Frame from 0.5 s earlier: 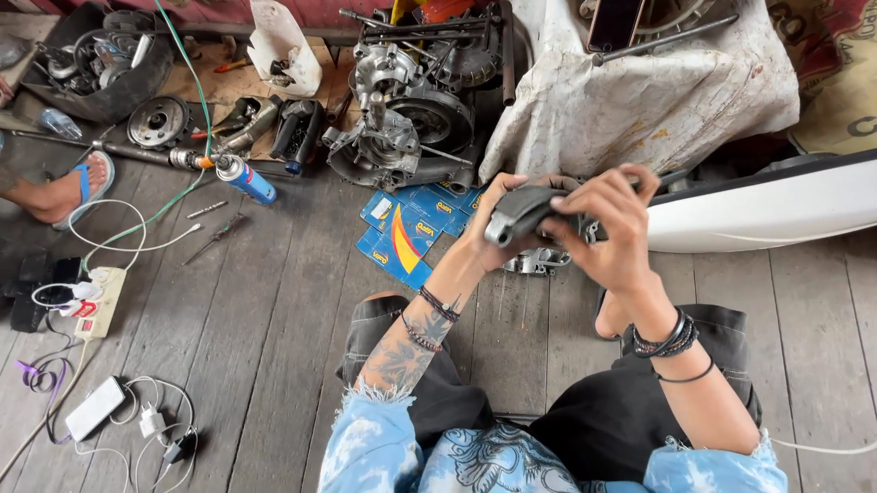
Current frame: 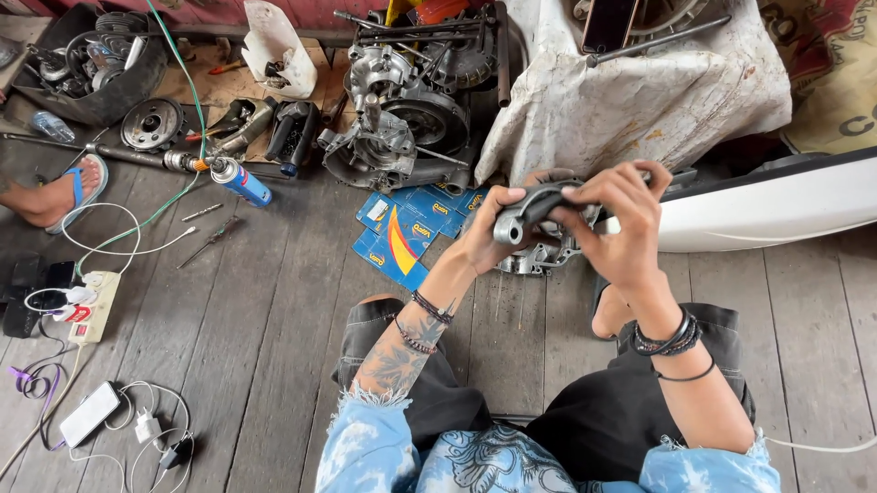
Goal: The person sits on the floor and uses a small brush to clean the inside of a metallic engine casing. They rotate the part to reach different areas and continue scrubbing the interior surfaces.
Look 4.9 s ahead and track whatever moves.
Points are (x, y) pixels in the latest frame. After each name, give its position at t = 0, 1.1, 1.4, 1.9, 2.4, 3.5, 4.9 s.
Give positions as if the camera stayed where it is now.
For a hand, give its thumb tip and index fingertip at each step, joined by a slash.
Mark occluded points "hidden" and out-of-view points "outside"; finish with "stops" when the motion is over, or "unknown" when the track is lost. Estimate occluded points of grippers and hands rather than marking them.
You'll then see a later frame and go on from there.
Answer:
curved gray metal casing part: (529, 214) (519, 205) (504, 193) (513, 198) (512, 195) (507, 190) (519, 199)
small dark brush: (610, 196) (594, 197) (592, 186) (572, 191) (568, 192) (568, 187) (576, 200)
left hand: (517, 184)/(571, 178) (508, 196)/(553, 166) (499, 198)/(538, 149) (518, 218)/(529, 138) (512, 222)/(526, 134) (497, 208)/(521, 130) (501, 210)/(555, 133)
right hand: (547, 207)/(565, 200) (533, 212)/(553, 206) (556, 183)/(577, 186) (553, 187)/(572, 198) (555, 184)/(572, 191) (555, 185)/(572, 191) (568, 193)/(575, 211)

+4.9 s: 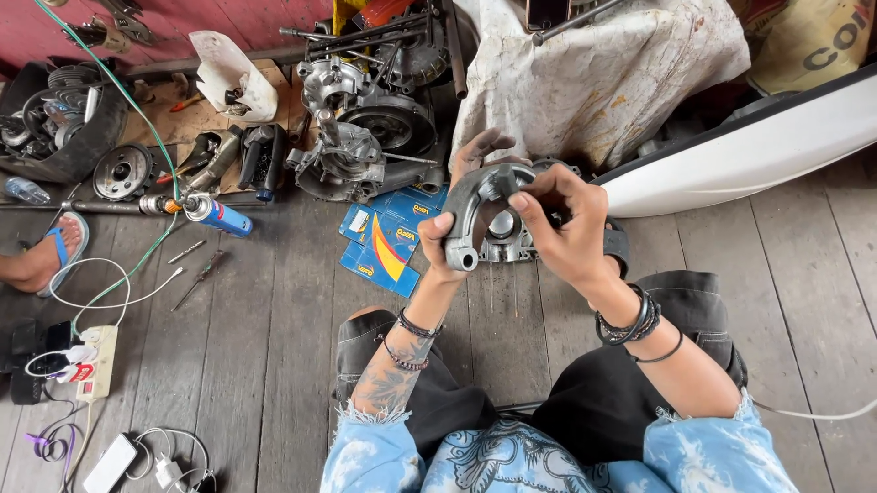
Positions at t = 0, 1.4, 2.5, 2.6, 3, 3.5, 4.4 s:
small dark brush: (528, 194) (502, 238) (528, 186) (525, 193) (503, 219) (509, 184) (518, 179)
left hand: (450, 219)/(496, 130) (439, 214)/(494, 130) (434, 225)/(458, 112) (443, 226)/(464, 111) (434, 225)/(464, 112) (437, 207)/(477, 121) (444, 196)/(484, 121)
right hand: (517, 189)/(529, 205) (480, 236)/(502, 245) (518, 179)/(534, 194) (509, 188)/(523, 201) (492, 218)/(507, 225) (512, 186)/(511, 181) (524, 178)/(524, 177)

